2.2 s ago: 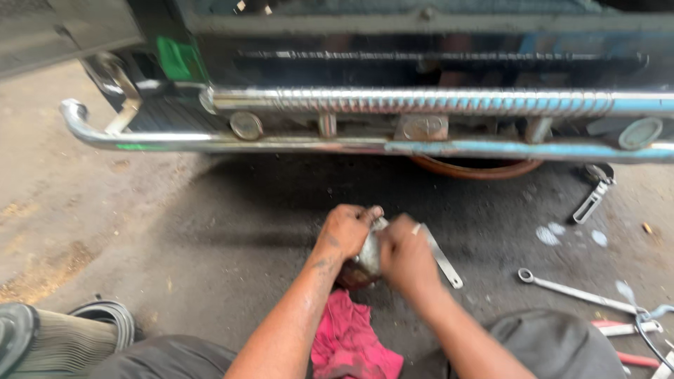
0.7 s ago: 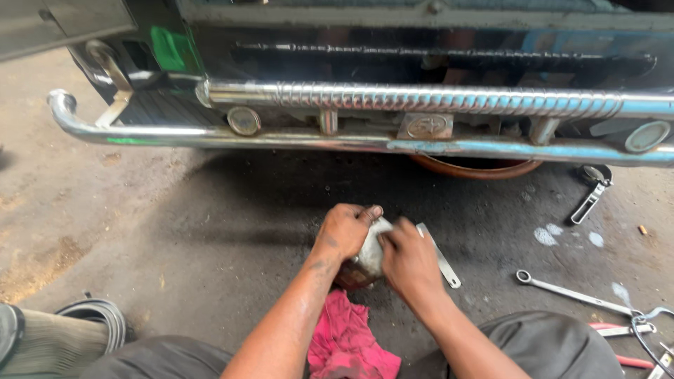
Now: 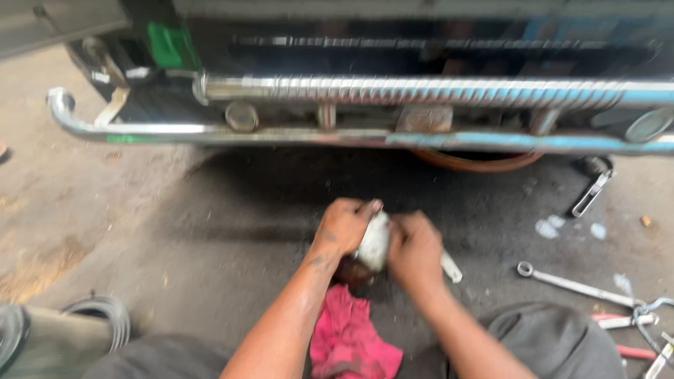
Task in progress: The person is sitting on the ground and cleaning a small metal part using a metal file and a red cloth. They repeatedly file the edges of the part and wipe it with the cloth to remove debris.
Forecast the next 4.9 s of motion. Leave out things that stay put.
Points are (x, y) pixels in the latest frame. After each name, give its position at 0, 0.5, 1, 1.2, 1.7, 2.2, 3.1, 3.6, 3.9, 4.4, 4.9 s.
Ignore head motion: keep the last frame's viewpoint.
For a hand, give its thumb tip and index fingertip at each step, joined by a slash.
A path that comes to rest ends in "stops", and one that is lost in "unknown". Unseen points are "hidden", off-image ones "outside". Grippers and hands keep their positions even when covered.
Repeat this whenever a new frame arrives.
grimy metal housing cover: (366, 245) (370, 246) (373, 237) (373, 240) (372, 244) (367, 247) (374, 233) (373, 242) (373, 234) (368, 235) (368, 224)
flat metal file blade: (448, 263) (448, 263) (448, 263) (448, 263) (448, 263) (448, 263) (448, 263) (439, 238) (434, 238) (381, 221) hidden
left hand: (378, 203)/(372, 216) (378, 203)/(371, 215) (379, 198)/(371, 211) (380, 200)/(371, 212) (380, 202)/(370, 216) (377, 203)/(371, 216) (377, 197)/(372, 213) (374, 191)/(346, 181) (381, 276)/(348, 188) (378, 262)/(360, 203) (369, 261)/(358, 201)
right hand: (396, 225)/(392, 223) (399, 221)/(396, 221) (389, 256)/(377, 254) (392, 246)/(383, 247) (398, 217)/(396, 214) (386, 222)/(384, 220) (365, 254)/(363, 250) (422, 233)/(438, 225) (427, 234)/(437, 226) (384, 220)/(386, 211) (370, 236)/(375, 238)

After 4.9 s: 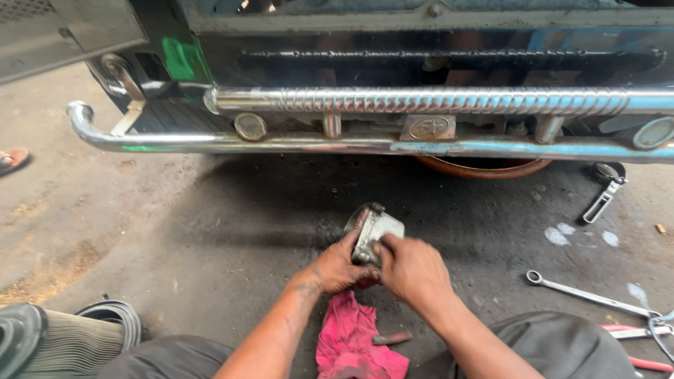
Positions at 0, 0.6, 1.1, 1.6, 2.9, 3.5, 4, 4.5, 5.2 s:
grimy metal housing cover: (377, 235) (370, 236) (374, 238) (371, 236) (356, 255) (372, 267) (367, 264) (362, 267) (375, 263)
flat metal file blade: hidden hidden hidden (414, 233) (448, 242) (448, 242) (448, 242) (448, 242) (446, 235)
small brown sandpaper roll: (392, 338) (392, 338) (392, 338) (392, 338) (388, 341) (408, 244) (395, 256) (396, 279) (398, 312)
left hand: (379, 272)/(368, 212) (380, 279)/(363, 216) (383, 282)/(364, 213) (385, 244)/(373, 218) (352, 214)/(348, 201) (378, 228)/(377, 213) (366, 224)/(375, 217) (367, 225)/(381, 226) (367, 229)/(371, 221)
right hand: (379, 247)/(385, 249) (382, 233)/(389, 236) (382, 239)/(389, 242) (409, 243)/(405, 208) (398, 347)/(386, 325) (399, 244)/(397, 234) (386, 273)/(387, 233) (365, 268)/(366, 258) (434, 239)/(444, 230)

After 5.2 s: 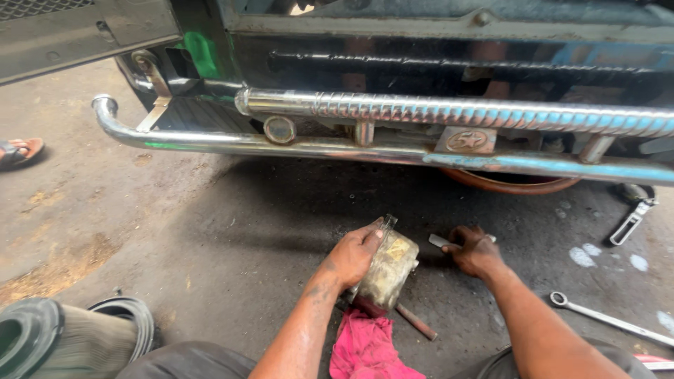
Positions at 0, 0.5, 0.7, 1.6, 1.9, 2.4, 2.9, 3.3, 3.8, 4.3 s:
flat metal file blade: (455, 244) (404, 234) (394, 235) (399, 237) (400, 237) (405, 245) (407, 244) hidden hidden hidden
left hand: (379, 234)/(382, 225) (372, 234)/(368, 219) (371, 234)/(368, 220) (374, 230)/(370, 218) (374, 233)/(372, 220) (376, 240)/(377, 229) (375, 238)/(378, 231) (374, 236)/(378, 229) (374, 236)/(374, 226) (374, 234)/(375, 224)
right hand: (442, 247)/(452, 238) (408, 235)/(409, 225) (400, 240)/(401, 230) (398, 245)/(399, 235) (402, 244)/(402, 234) (414, 246)/(414, 233) (408, 256)/(402, 242) stops

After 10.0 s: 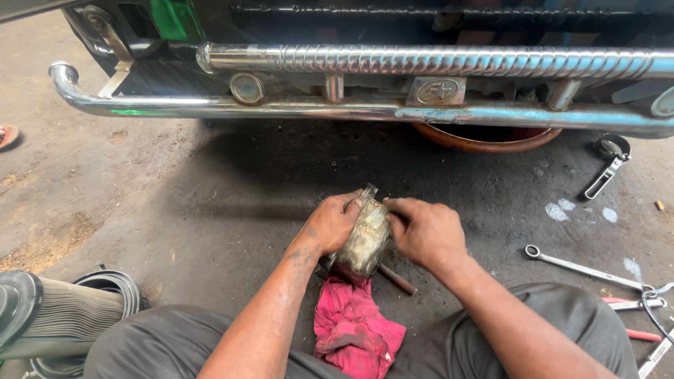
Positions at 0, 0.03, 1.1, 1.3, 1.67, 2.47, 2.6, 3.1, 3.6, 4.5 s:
right hand: (386, 219)/(384, 209) (386, 220)/(384, 209) (391, 222)/(389, 212) (389, 225)/(389, 216) (389, 225)/(387, 216) (390, 225)/(387, 217) (387, 222)/(385, 213) (388, 214)/(386, 203) (391, 214)/(387, 202) (418, 228)/(426, 221)

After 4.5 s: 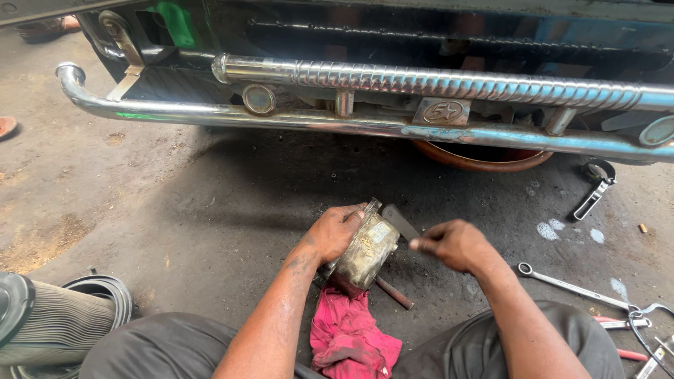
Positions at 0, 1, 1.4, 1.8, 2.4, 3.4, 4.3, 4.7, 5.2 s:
flat metal file blade: (405, 228) (382, 225) (389, 216) (389, 216) (390, 215) hidden hidden hidden hidden
right hand: (417, 243)/(425, 236) (391, 230)/(387, 215) (392, 227)/(386, 218) (380, 235)/(372, 221) (391, 226)/(384, 215) (404, 234)/(388, 222) (389, 236)/(375, 221) (388, 238)/(371, 223) (399, 239)/(382, 225)

